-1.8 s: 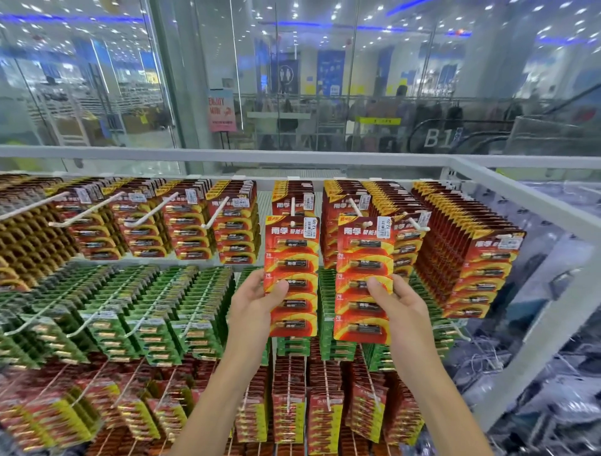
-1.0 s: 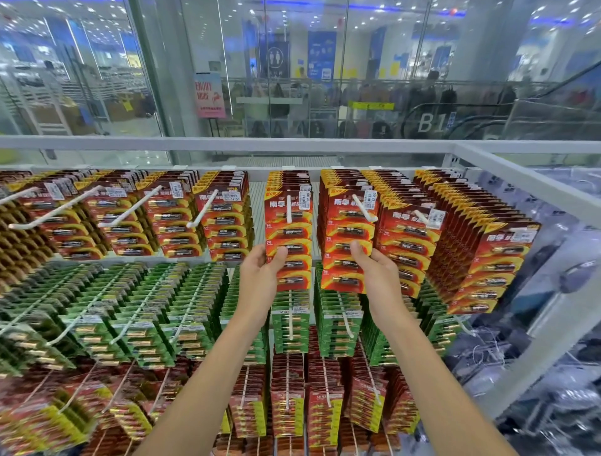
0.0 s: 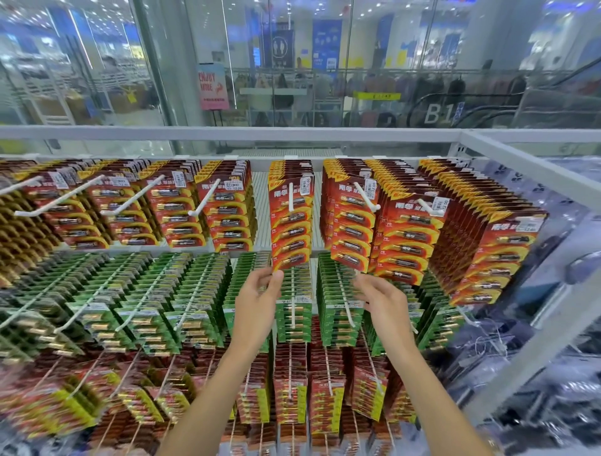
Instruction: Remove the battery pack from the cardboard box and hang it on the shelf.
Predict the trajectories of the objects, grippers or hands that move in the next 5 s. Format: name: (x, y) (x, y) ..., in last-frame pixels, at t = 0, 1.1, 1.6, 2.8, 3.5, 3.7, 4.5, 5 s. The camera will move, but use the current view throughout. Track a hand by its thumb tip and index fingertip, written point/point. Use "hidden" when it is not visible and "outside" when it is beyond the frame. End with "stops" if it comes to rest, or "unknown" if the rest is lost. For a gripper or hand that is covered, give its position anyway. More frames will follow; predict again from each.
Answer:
left hand: (281, 269)/(278, 266) (333, 443)/(332, 427) outside outside outside outside outside outside
right hand: (359, 275)/(354, 275) (419, 446)/(411, 437) outside outside outside outside outside outside

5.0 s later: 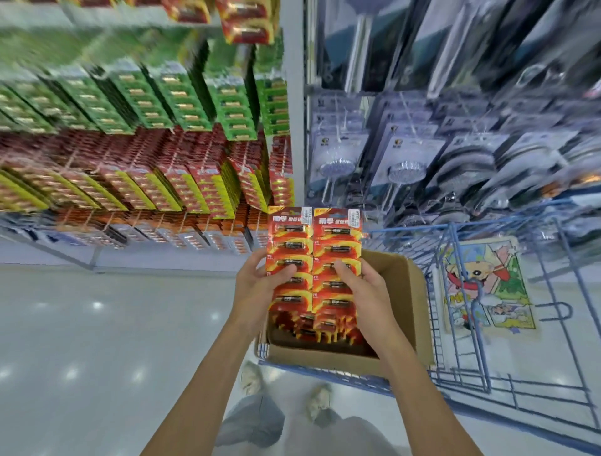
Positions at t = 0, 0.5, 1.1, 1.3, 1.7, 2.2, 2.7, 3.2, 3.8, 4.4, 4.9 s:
red battery pack: (290, 260) (183, 200) outside outside outside outside outside outside outside outside outside
red battery pack: (336, 261) (245, 201) (58, 93) (47, 59) outside outside outside outside outside outside outside
left hand: (295, 266)/(285, 248) (185, 200)/(176, 185) outside outside outside outside outside outside outside outside (47, 2)/(57, 9)
right hand: (337, 259)/(333, 254) (233, 201)/(238, 190) (41, 86)/(53, 75) (33, 41)/(42, 36) outside outside outside outside outside outside outside/(148, 6)

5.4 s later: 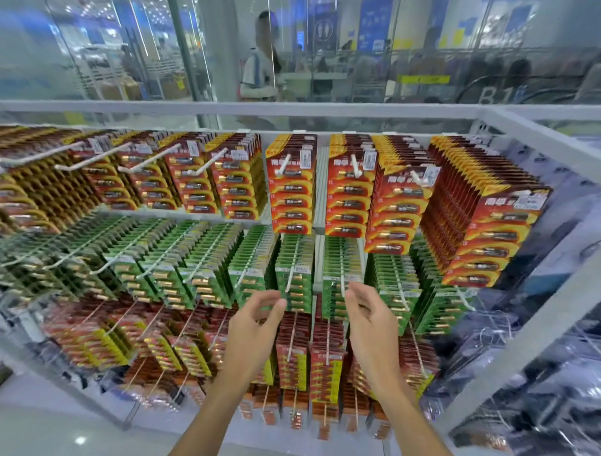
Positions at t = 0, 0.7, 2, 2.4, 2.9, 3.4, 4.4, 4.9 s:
red battery pack: hidden hidden outside outside outside outside outside (246, 373)
red battery pack: hidden hidden outside outside outside outside outside (321, 384)
left hand: (282, 301)/(281, 294) (335, 455)/(338, 446) outside outside outside outside outside (232, 376)/(239, 352)
right hand: (348, 291)/(346, 281) outside outside outside outside outside outside (322, 396)/(327, 378)

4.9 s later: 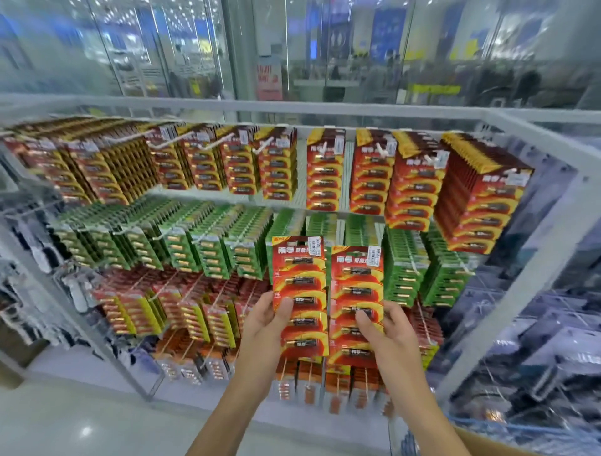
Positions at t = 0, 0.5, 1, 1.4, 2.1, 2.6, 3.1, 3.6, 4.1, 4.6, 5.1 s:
red battery pack: (300, 296) (313, 226) (320, 199) (319, 203) (322, 185) stops
red battery pack: (356, 306) (367, 237) (380, 204) (379, 205) (373, 185) stops
left hand: (292, 294)/(293, 284) (308, 220)/(306, 216) (309, 197)/(315, 195) (311, 193)/(311, 195) (315, 180)/(316, 180) (319, 180)/(316, 189) (316, 208)/(306, 201) (329, 269)/(321, 258) (358, 358)/(354, 343) outside/(428, 450) outside
right hand: (358, 310)/(360, 303) (369, 235)/(377, 226) (384, 202)/(387, 197) (381, 205)/(382, 199) (373, 186)/(377, 183) (372, 185)/(363, 198) (374, 220)/(384, 223) (383, 283)/(386, 276) (417, 386)/(420, 377) outside outside

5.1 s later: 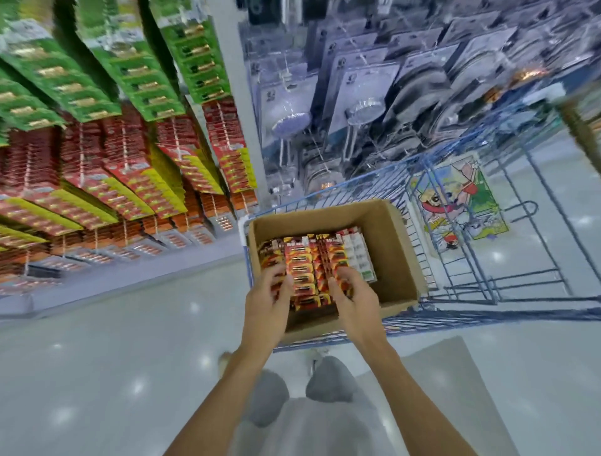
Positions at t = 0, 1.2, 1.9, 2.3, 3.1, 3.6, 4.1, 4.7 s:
red battery pack: (300, 271) (300, 263) (311, 265) (294, 246) outside outside outside outside
red battery pack: (337, 265) (332, 260) (346, 261) (344, 245) (26, 239) outside outside outside
left hand: (291, 275)/(289, 265) (312, 276)/(286, 264) (307, 269)/(301, 261) (285, 256)/(280, 244) outside outside outside outside
right hand: (332, 277)/(338, 268) (323, 273)/(343, 262) (345, 266)/(348, 256) (345, 243)/(342, 233) (3, 241)/(16, 219) outside outside outside

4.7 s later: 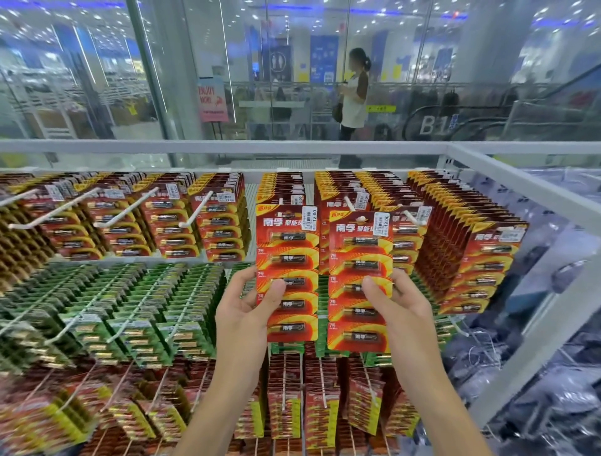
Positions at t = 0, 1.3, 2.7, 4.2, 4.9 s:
red battery pack: (286, 273) (281, 264) (283, 238) (283, 238) hidden
red battery pack: (360, 281) (353, 269) (344, 236) (344, 236) hidden
left hand: (280, 283)/(270, 266) (279, 264)/(273, 260) (276, 303)/(265, 293) outside outside
right hand: (369, 273)/(384, 263) (357, 267)/(355, 256) (352, 300)/(351, 300) outside outside

